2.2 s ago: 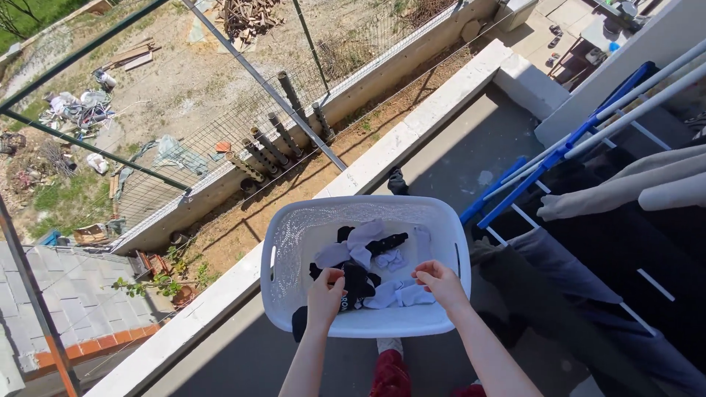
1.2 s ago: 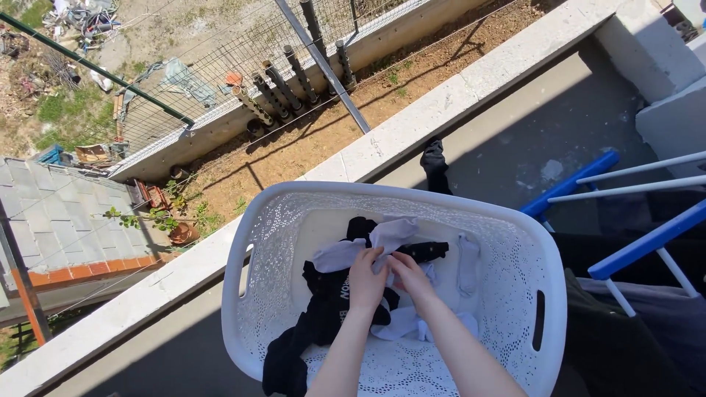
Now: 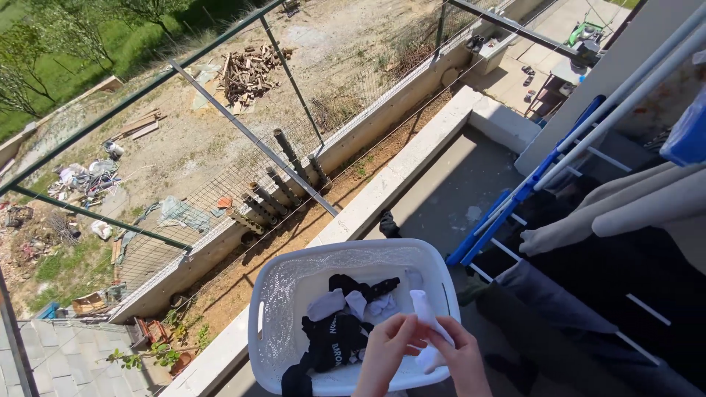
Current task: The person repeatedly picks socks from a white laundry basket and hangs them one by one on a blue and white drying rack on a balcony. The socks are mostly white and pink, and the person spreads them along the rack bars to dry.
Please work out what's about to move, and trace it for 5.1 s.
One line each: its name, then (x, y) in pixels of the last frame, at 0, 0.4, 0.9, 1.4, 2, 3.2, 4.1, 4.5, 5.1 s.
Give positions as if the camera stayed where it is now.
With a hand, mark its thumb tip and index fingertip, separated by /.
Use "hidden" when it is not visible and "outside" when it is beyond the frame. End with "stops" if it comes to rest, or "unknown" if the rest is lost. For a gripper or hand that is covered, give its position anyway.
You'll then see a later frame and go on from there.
white ribbed crew sock: (428, 325) (516, 354) outside outside outside outside outside outside outside
left hand: (415, 315)/(425, 328) (521, 326)/(526, 353) outside outside outside outside outside outside outside
right hand: (428, 333)/(428, 324) (512, 373)/(503, 349) outside outside outside outside outside outside outside

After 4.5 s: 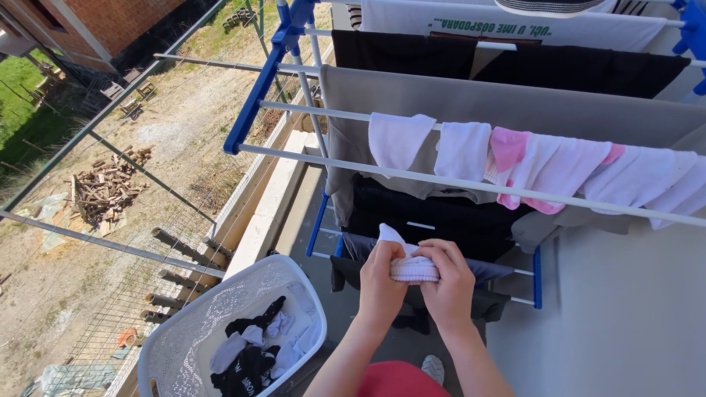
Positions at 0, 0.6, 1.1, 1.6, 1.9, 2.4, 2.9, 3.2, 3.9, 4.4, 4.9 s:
white ribbed crew sock: (408, 260) (412, 257) (425, 266) (430, 260) (434, 250) (415, 239) (410, 250) (409, 255) (432, 269) (416, 261) (419, 258)
left hand: (413, 264)/(402, 258) (392, 264)/(398, 238) (417, 259)/(419, 262) (424, 244)/(422, 244) (423, 246)/(420, 239) (377, 227)/(380, 227) (339, 229)/(346, 223) (335, 230)/(342, 225) (400, 293)/(387, 242) (329, 234)/(340, 237) (333, 222)/(340, 238)
right hand: (409, 265)/(417, 249) (405, 276)/(424, 259) (438, 266)/(418, 246) (442, 262)/(444, 220) (434, 254)/(448, 222) (443, 250)/(449, 235) (485, 241)/(480, 235) (482, 241)/(491, 237) (512, 237)/(519, 236) (503, 237)/(516, 243) (505, 227)/(520, 236)

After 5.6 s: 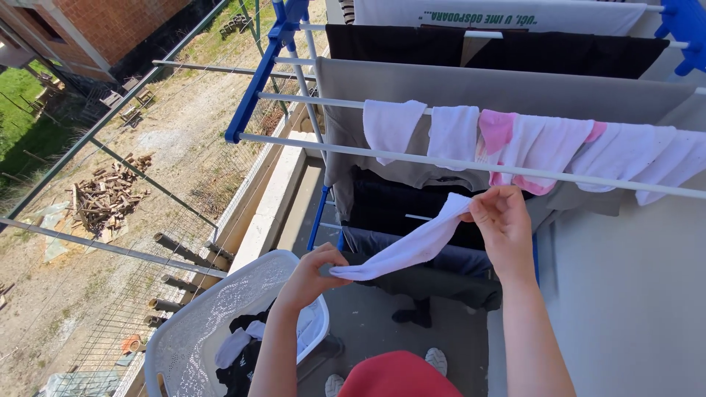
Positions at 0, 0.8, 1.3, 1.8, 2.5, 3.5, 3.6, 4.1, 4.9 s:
white ribbed crew sock: (410, 247) (431, 218) (393, 190) (365, 179) (338, 98) (340, 137) (340, 139) (350, 136) (345, 126)
left hand: (354, 280)/(350, 270) (362, 182)/(361, 182) (398, 153)/(397, 131) (372, 128)/(372, 119) (339, 14)/(342, 11) (359, 135)/(353, 111) (362, 135)/(356, 114) (345, 139)/(355, 107) (340, 119)/(330, 89)
right hand: (471, 203)/(483, 198) (427, 201)/(453, 182) (394, 155)/(416, 146) (371, 137)/(392, 131) (324, 147)/(334, 132) (333, 151)/(347, 136) (332, 149)/(347, 132) (345, 147)/(371, 145) (361, 167)/(371, 163)

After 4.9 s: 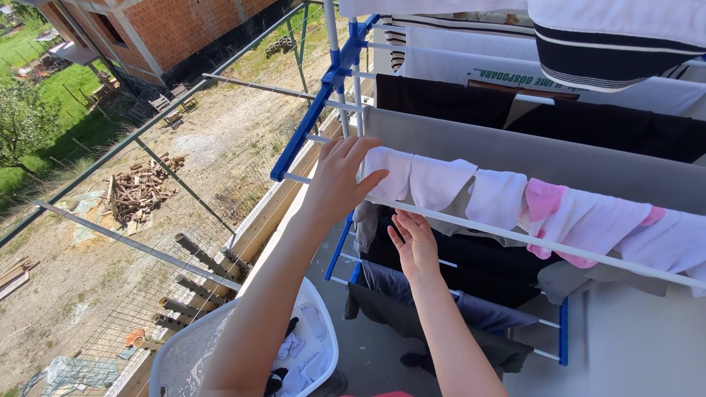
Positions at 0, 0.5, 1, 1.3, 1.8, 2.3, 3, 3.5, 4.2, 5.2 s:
white ankle sock: hidden (315, 365) (315, 365) (315, 365) (315, 365) (315, 365) (300, 366) (290, 342) (346, 301) (405, 275)
left hand: (387, 173)/(381, 144) (316, 246)/(318, 232) (255, 303)/(255, 293) (242, 331)/(242, 322) (268, 375)/(278, 370) outside/(304, 391) (300, 371)/(303, 366) (289, 352)/(283, 348) (343, 296)/(347, 298) (403, 284)/(398, 284)
right hand: (397, 216)/(408, 212) (375, 249)/(381, 244) (324, 283)/(327, 279) (301, 304)/(304, 301) (289, 336)/(289, 334) (309, 373)/(308, 373) (298, 366)/(305, 361) (290, 342)/(291, 340) (355, 297)/(353, 299) (414, 285)/(417, 279)

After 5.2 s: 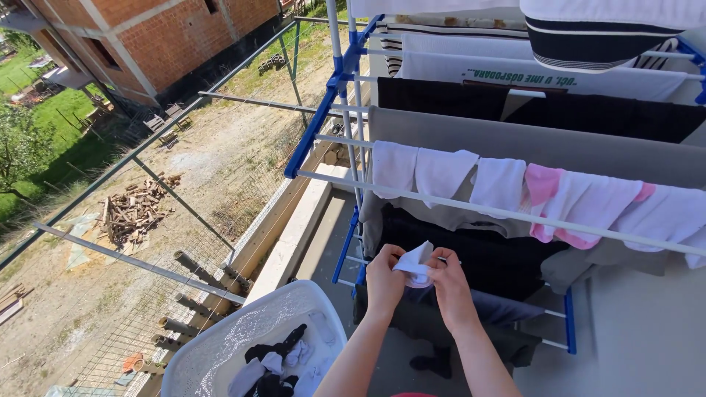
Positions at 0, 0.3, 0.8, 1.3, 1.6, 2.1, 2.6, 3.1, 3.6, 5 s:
white ankle sock: (416, 265) (425, 264) (435, 269) (445, 270) (451, 273) (432, 264) (438, 270) (464, 269) (457, 272) (464, 274)
left hand: (416, 273)/(411, 273) (424, 264)/(425, 267) (431, 269)/(431, 272) (440, 258)/(433, 261) (448, 259)/(445, 261) (424, 243)/(435, 244) (430, 253)/(434, 275) (439, 263)/(433, 261) (437, 266)/(442, 264) (430, 258)/(425, 248)
right hand: (426, 272)/(428, 267) (431, 269)/(432, 261) (444, 267)/(443, 261) (463, 266)/(459, 258) (462, 244)/(458, 255) (449, 267)/(453, 262) (452, 275)/(452, 270) (500, 264)/(501, 262) (474, 280)/(483, 276) (537, 259)/(532, 251)

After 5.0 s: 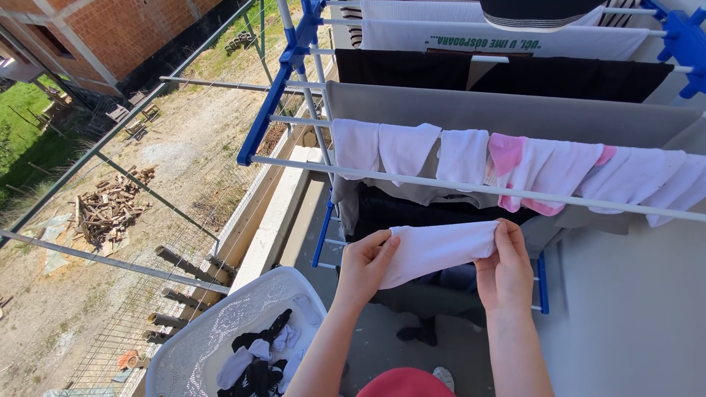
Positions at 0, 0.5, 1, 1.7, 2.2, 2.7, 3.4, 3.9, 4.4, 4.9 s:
white ankle sock: (436, 249) (432, 253) (436, 251) (520, 260) (608, 237) outside outside outside (705, 237) (700, 235)
left hand: (398, 237)/(395, 227) (386, 232)/(389, 226) (400, 231)/(396, 230) (490, 242)/(497, 249) (586, 202)/(582, 208) outside outside/(689, 208) outside/(695, 218) outside/(699, 216) (696, 230)/(684, 218)
right hand: (506, 229)/(501, 221) (499, 225)/(489, 229) (497, 227)/(492, 232) (582, 239)/(561, 244) outside/(678, 264) outside outside outside (702, 244)/(702, 232) outside

